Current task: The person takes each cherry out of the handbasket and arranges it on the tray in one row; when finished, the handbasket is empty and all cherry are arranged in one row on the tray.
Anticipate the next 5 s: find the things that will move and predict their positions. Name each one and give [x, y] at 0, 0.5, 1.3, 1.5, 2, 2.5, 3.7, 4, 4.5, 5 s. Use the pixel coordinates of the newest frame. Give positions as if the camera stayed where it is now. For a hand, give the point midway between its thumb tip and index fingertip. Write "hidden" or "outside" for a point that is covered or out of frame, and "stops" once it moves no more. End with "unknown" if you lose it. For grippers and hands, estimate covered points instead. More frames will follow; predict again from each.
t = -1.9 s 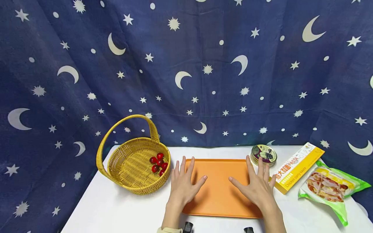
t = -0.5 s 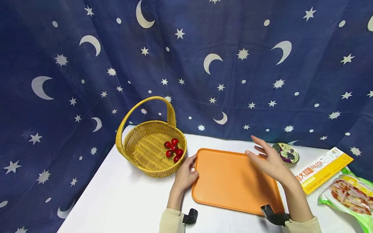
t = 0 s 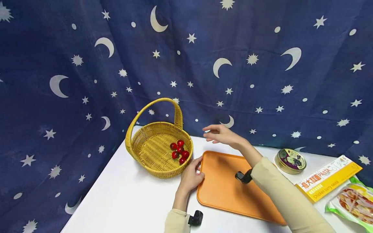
red cherry: [174, 146] [174, 146] [173, 148] [173, 149] [171, 145] [195, 138] [213, 164] stops
right hand: [204, 134] [174, 133] [170, 148] [170, 149] [169, 144] [196, 141] [214, 167] [213, 166] [216, 159] [204, 136]

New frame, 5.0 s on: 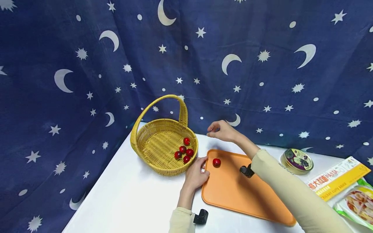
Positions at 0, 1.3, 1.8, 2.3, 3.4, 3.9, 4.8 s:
red cherry: [178, 155] [175, 157] [176, 158] [178, 142] [227, 161] stops
right hand: [209, 135] [174, 155] [175, 157] [178, 144] [230, 163] stops

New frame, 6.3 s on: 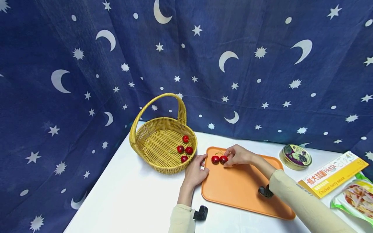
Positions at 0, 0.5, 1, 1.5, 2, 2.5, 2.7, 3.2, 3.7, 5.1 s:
red cherry: [185, 139] [185, 139] [185, 139] [185, 139] [185, 139] [185, 139] [185, 139] [183, 139] [180, 138] [237, 156]
right hand: [227, 164] [228, 164] [227, 165] [228, 161] [214, 135] [183, 134] [178, 136] [180, 140] [179, 139] [238, 160]

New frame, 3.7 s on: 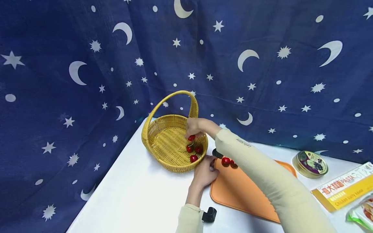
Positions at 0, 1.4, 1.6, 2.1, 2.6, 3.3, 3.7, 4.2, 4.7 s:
red cherry: [191, 137] [249, 159] [247, 161] [245, 164] stops
right hand: [190, 138] [250, 163] [249, 165] [247, 167] [247, 167] [250, 163] [249, 162] [230, 141] [193, 133]

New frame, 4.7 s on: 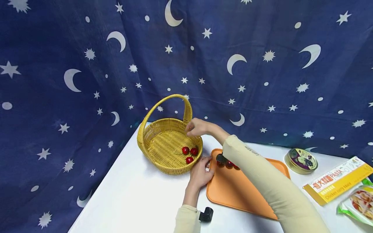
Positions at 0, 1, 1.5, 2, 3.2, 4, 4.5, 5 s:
red cherry: [185, 151] [184, 152] [183, 151] [201, 139] [252, 163] [247, 166] stops
right hand: [187, 134] [181, 151] [182, 150] [202, 145] [252, 166] stops

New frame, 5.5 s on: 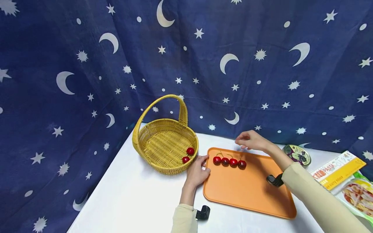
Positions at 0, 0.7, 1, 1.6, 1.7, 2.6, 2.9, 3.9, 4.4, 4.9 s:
red cherry: [190, 151] [190, 151] [190, 151] [190, 152] [189, 151] [186, 151] [198, 142] [252, 164] stops
right hand: [237, 143] [183, 143] [183, 147] [187, 153] [188, 154] [184, 151] [197, 145] [254, 165] stops

